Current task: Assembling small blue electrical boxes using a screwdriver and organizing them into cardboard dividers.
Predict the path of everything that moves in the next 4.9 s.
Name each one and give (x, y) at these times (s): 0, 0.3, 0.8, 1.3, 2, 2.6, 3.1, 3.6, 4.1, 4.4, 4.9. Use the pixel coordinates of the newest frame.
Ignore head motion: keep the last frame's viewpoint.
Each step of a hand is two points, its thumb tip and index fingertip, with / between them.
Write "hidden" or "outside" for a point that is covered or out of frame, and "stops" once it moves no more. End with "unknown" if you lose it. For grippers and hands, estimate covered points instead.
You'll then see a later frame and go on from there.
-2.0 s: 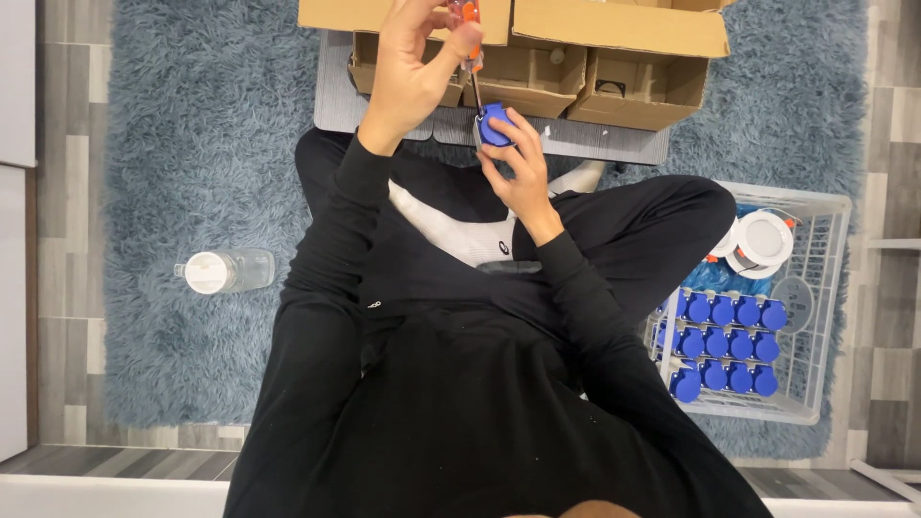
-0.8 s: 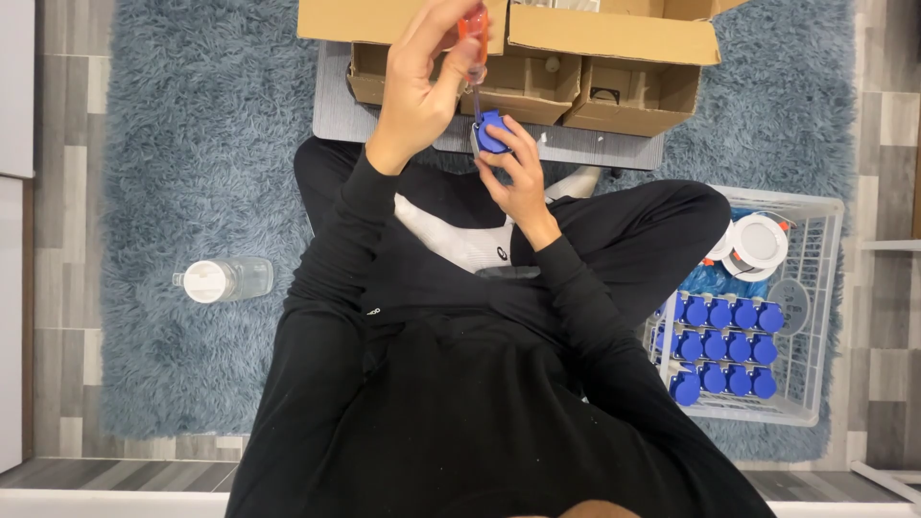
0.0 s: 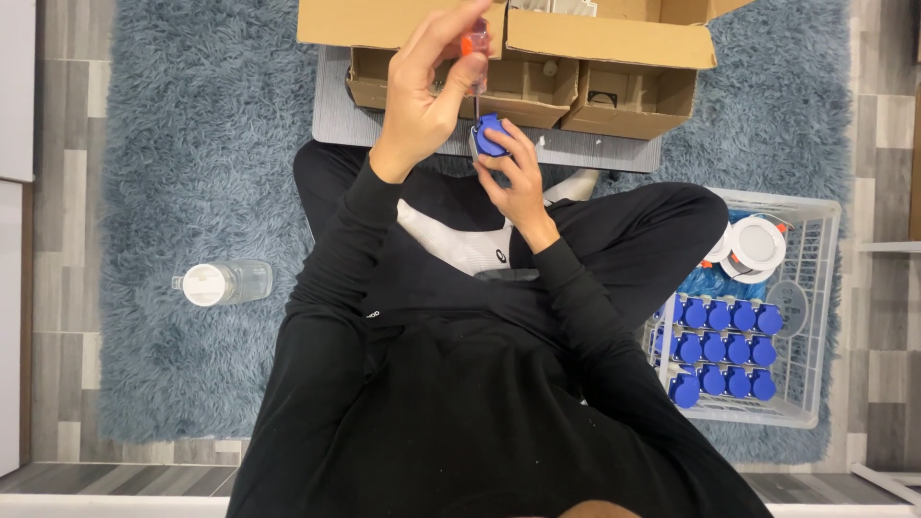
left hand: (484, 59)/(485, 8) (491, 67)/(488, 16) (495, 69)/(486, 14) (493, 71)/(487, 22) (468, 56)/(484, 17) (486, 71)/(491, 23) (483, 69)/(489, 21) (475, 64)/(487, 19) (477, 63)/(491, 19) (496, 74)/(489, 23) (499, 84)/(499, 31)

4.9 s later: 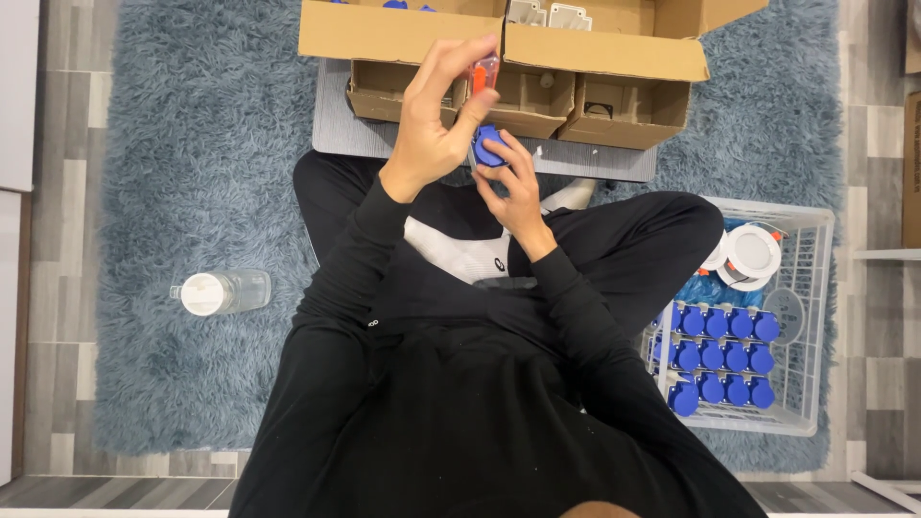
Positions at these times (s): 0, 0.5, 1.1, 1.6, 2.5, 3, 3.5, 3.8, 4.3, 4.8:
orange-handled screwdriver: (481, 91) (482, 92) (495, 82) (489, 298) (489, 325) stops
white electrical box with blue cap: (488, 148) (487, 148) (489, 144) (492, 143) (499, 163) (502, 197) (521, 232) (505, 243) (513, 251) (509, 254)
left hand: (495, 96)/(494, 45) (493, 91)/(495, 39) (502, 90)/(510, 36) (521, 299)/(540, 281) (465, 377)/(489, 373) (510, 381)/(512, 381) (475, 238)/(498, 237) (484, 239)/(499, 222) (506, 279)/(501, 221) (493, 249)/(504, 234)
right hand: (475, 176)/(481, 177) (475, 174)/(481, 175) (478, 170)/(482, 170) (478, 162)/(491, 151) (495, 175)/(515, 140) (502, 209)/(524, 171) (522, 257)/(547, 201) (508, 271)/(519, 222) (518, 258)/(519, 229) (503, 276)/(513, 233)

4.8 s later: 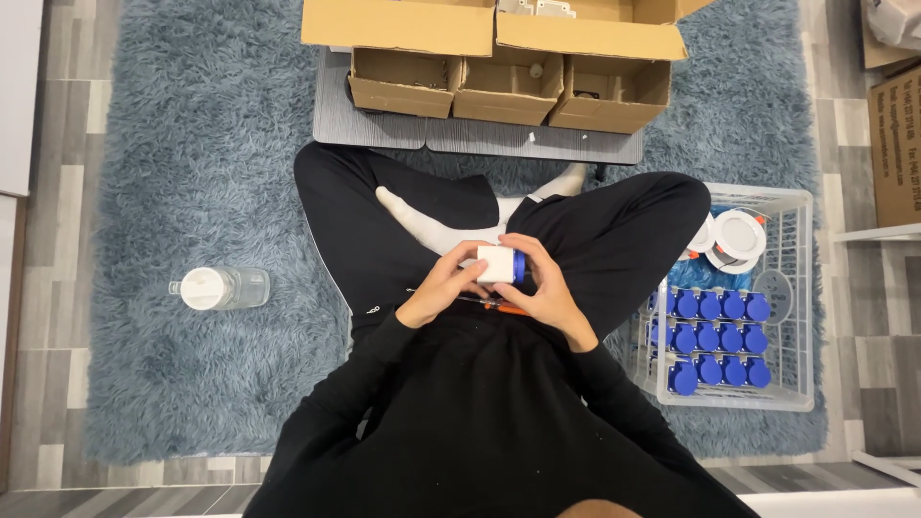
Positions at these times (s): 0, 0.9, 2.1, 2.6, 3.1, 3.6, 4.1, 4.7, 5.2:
left hand: (484, 260)/(493, 246) (491, 283)/(488, 238) (490, 282)/(485, 242) (486, 267)/(489, 241) (494, 284)/(490, 238) (482, 262)/(488, 242) (492, 282)/(486, 234) (491, 276)/(488, 241) (488, 283)/(485, 237)
right hand: (495, 286)/(502, 244) (501, 278)/(506, 237) (498, 281)/(500, 244) (494, 292)/(498, 246) (503, 271)/(506, 236) (491, 287)/(497, 240) (501, 273)/(504, 239) (503, 265)/(498, 235) (500, 279)/(503, 231)

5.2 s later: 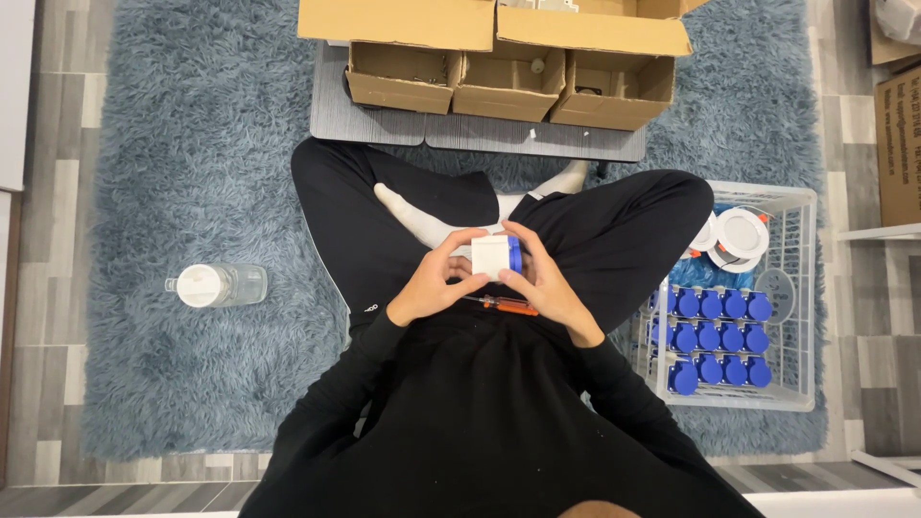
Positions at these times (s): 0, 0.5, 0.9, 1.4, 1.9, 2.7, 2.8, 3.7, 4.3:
white electrical box with blue cap: (495, 258) (489, 268) (491, 260) (494, 262) (490, 265) (493, 264) (491, 270) (506, 277) (626, 294)
left hand: (486, 279)/(484, 232) (473, 260)/(491, 247) (487, 292)/(485, 236) (488, 288)/(487, 239) (479, 276)/(483, 242) (486, 284)/(481, 235) (481, 275)/(483, 241) (488, 282)/(494, 249) (503, 305)/(516, 276)
right hand: (499, 274)/(501, 226) (490, 291)/(491, 245) (502, 269)/(500, 233) (497, 275)/(502, 232) (492, 291)/(498, 238) (495, 283)/(498, 240) (493, 288)/(496, 244) (511, 298)/(523, 251) (625, 304)/(637, 277)

